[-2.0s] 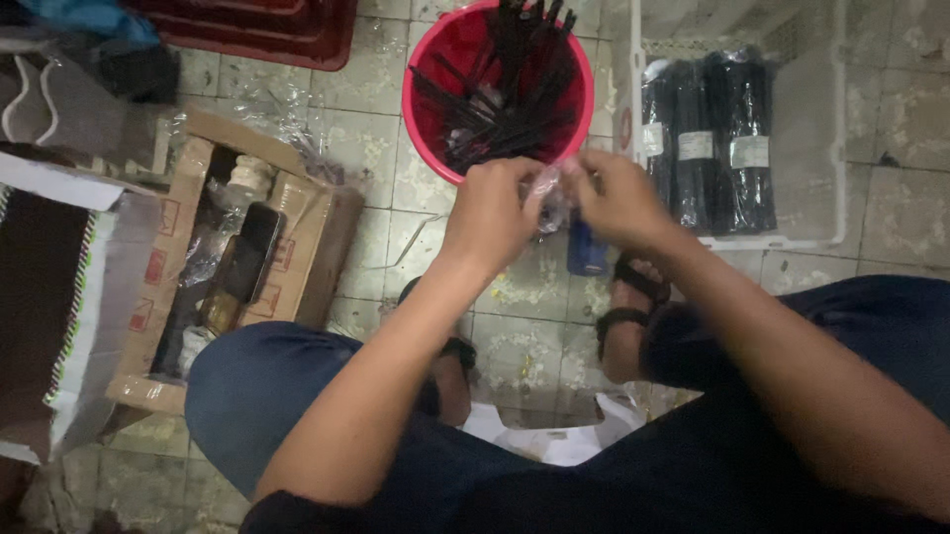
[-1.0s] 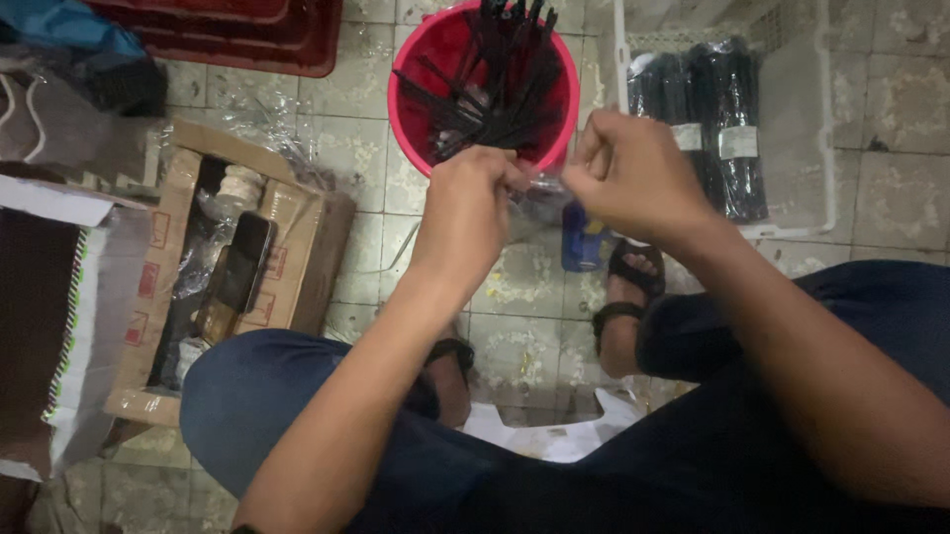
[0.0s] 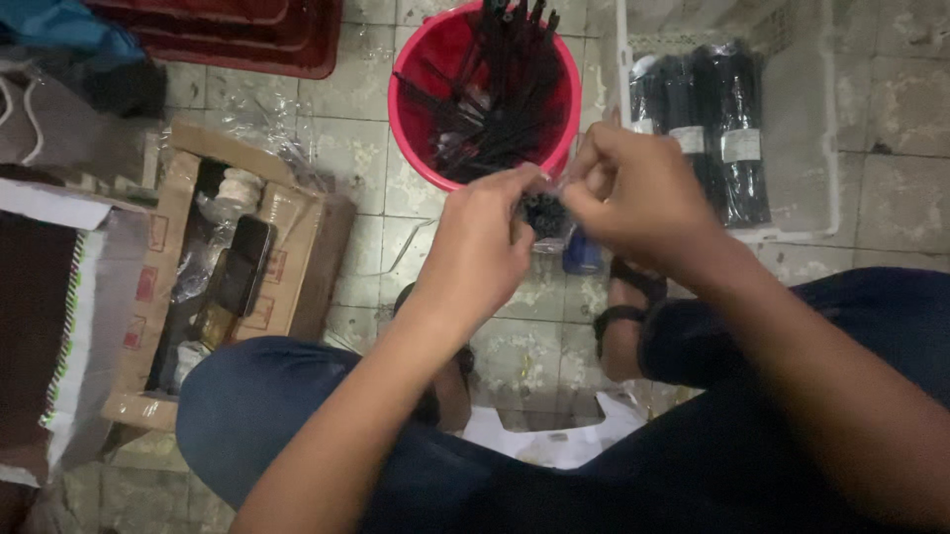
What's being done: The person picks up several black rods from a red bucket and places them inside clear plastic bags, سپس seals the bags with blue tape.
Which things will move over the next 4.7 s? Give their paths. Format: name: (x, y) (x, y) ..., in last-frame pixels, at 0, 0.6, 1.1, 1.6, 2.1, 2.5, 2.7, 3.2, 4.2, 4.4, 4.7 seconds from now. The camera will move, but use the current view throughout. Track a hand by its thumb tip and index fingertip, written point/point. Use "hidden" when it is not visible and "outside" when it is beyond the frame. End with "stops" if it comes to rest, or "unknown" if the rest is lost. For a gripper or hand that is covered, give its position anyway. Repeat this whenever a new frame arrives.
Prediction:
clear plastic bag of black rods: (543, 217) (542, 215) (533, 217) (531, 213) (525, 209) (529, 209) (529, 208) (523, 207) stops
small bunch of black rods: hidden hidden hidden hidden hidden hidden (516, 79) (520, 82) (593, 182) (573, 201) (576, 205)
left hand: (525, 221)/(546, 172) (510, 226)/(548, 191) (498, 223)/(531, 188) (498, 214)/(508, 213) (499, 233)/(518, 234) (505, 237)/(510, 237) (504, 239)/(513, 235) (501, 245)/(507, 225) (479, 214)/(496, 216) (475, 214)/(491, 209) (475, 216)/(494, 206)
right hand: (577, 187)/(577, 183) (578, 203)/(580, 192) (561, 204)/(567, 194) (567, 117)/(574, 92) (521, 34)/(528, 20) (515, 57)/(520, 40) (515, 46)/(544, 27) (524, 47)/(527, 44) (640, 153)/(647, 173) (583, 196)/(589, 192) (567, 190)/(577, 190)

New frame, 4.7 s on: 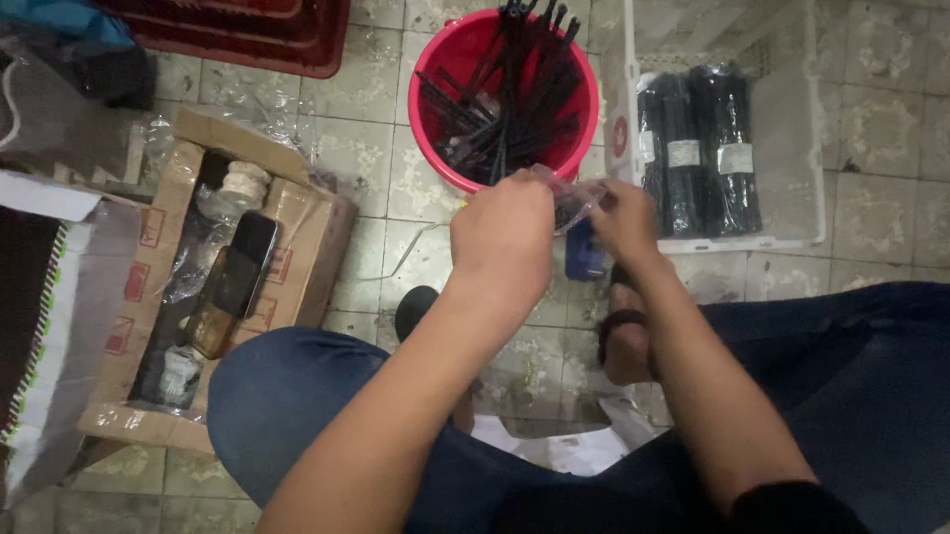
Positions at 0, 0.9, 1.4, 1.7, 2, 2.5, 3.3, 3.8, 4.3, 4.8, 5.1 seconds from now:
clear plastic bag of black rods: (566, 205) (577, 211) (569, 215) (589, 220) (593, 227) (595, 215) (568, 216) (573, 209) (575, 215) stops
small bunch of black rods: (591, 209) (584, 178) (778, 64) outside (725, 153) (639, 184) hidden hidden hidden hidden hidden
left hand: (522, 208)/(537, 200) (525, 216)/(564, 193) (540, 218)/(561, 170) (555, 229)/(577, 172) (566, 237)/(597, 180) (579, 234)/(610, 180) (560, 236)/(583, 171) (561, 231)/(588, 196) (561, 223)/(577, 212) (561, 229)/(591, 210) (546, 215)/(571, 176)
right hand: (581, 194)/(590, 194) (587, 174)/(584, 186) (767, 26)/(794, 83) outside/(912, 57) (730, 134)/(713, 141) (625, 182)/(637, 180) (602, 244)/(560, 190) (588, 238)/(553, 208) (571, 244)/(560, 219) (570, 230)/(565, 222) (599, 236)/(578, 202)

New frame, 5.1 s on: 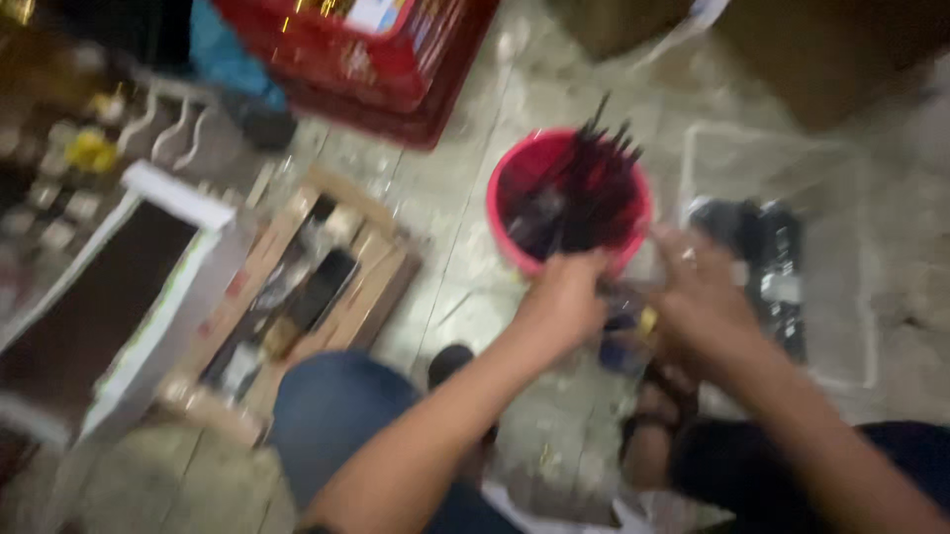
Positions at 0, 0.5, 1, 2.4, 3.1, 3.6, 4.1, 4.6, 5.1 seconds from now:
clear plastic bag of black rods: (619, 304) (625, 311) (592, 309) (605, 298) (612, 305) (610, 290) (619, 297) (626, 296) (627, 309)
left hand: (591, 295)/(617, 267) (599, 292)/(627, 274) (532, 227)/(577, 182) (363, 204)/(344, 166) (593, 286)/(592, 287) (582, 277)/(591, 259) (594, 273)/(600, 259) (601, 278)/(614, 259) (592, 298)/(606, 275)
right hand: (636, 324)/(620, 291) (672, 325)/(668, 320) (663, 318)/(665, 308) (660, 305)/(666, 307) (661, 325)/(660, 324) (657, 307)/(659, 315) (676, 305)/(671, 312) (684, 311)/(678, 302) (682, 311)/(683, 309)

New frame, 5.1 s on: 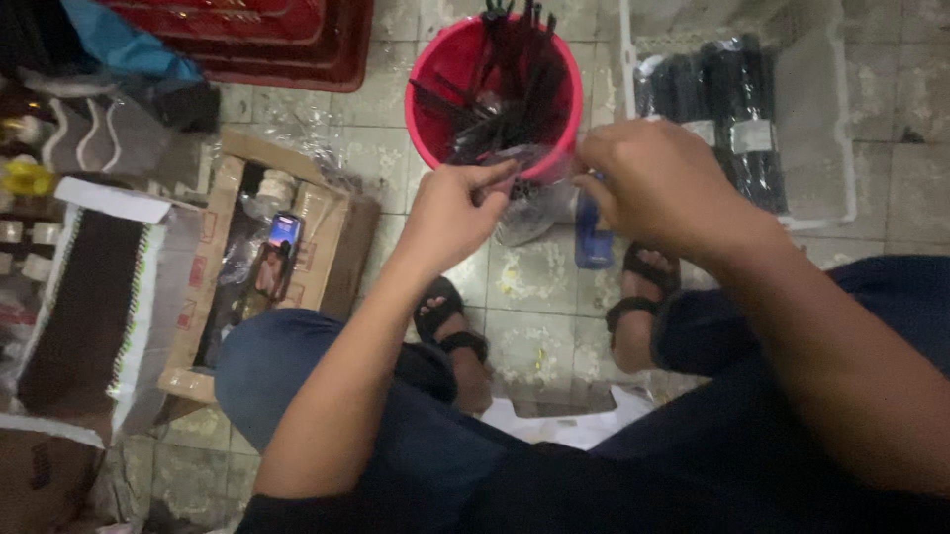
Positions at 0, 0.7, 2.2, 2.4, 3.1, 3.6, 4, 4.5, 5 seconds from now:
clear plastic bag of black rods: (533, 197) (538, 194) (515, 184) (520, 184) (531, 185) (532, 185) (532, 201) (546, 187) (563, 173)
left hand: (497, 195)/(511, 167) (511, 205)/(527, 176) (484, 180)/(497, 139) (483, 188)/(512, 152) (503, 189)/(529, 155) (501, 187)/(524, 150) (511, 210)/(530, 179) (509, 191)/(528, 148) (527, 184)/(554, 144)
right hand: (583, 185)/(587, 182) (583, 187)/(587, 182) (571, 187)/(570, 177) (575, 189)/(574, 181) (581, 191)/(591, 195) (580, 181)/(585, 183) (585, 208)/(594, 216) (576, 204)/(581, 197) (592, 187)/(600, 181)

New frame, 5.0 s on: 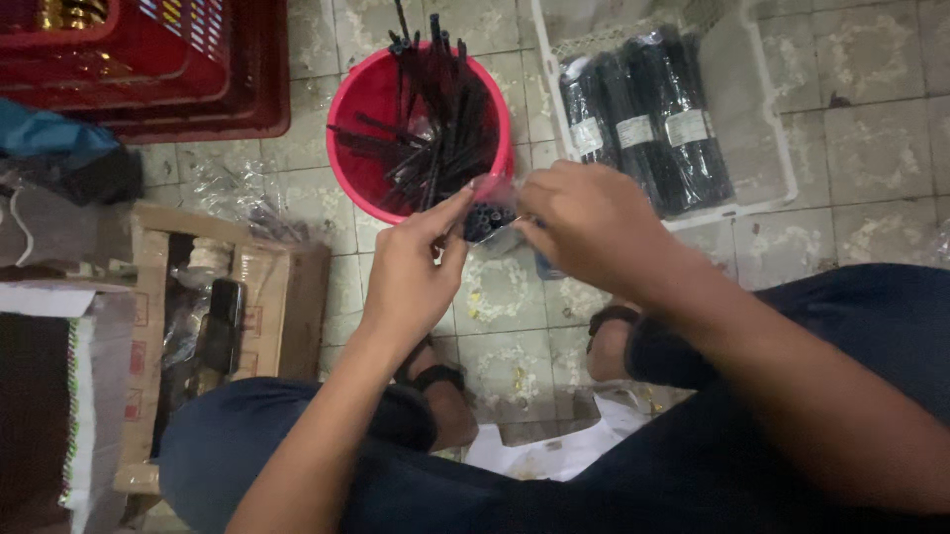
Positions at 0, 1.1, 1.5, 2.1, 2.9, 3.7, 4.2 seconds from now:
clear plastic bag of black rods: (491, 218) (479, 242) (490, 173) (502, 218) (485, 254) (468, 236) (476, 246)
left hand: (457, 235)/(477, 190) (515, 311)/(497, 177) (541, 252)/(501, 217) (515, 267)/(474, 200) (511, 282)/(490, 231) (459, 240)/(462, 228) (465, 256)/(463, 233)
right hand: (524, 228)/(532, 220) (501, 146)/(485, 169) (515, 68)/(487, 148) (487, 184)/(479, 191) (495, 228)/(500, 234) (477, 208)/(474, 226) (482, 230)/(472, 232)

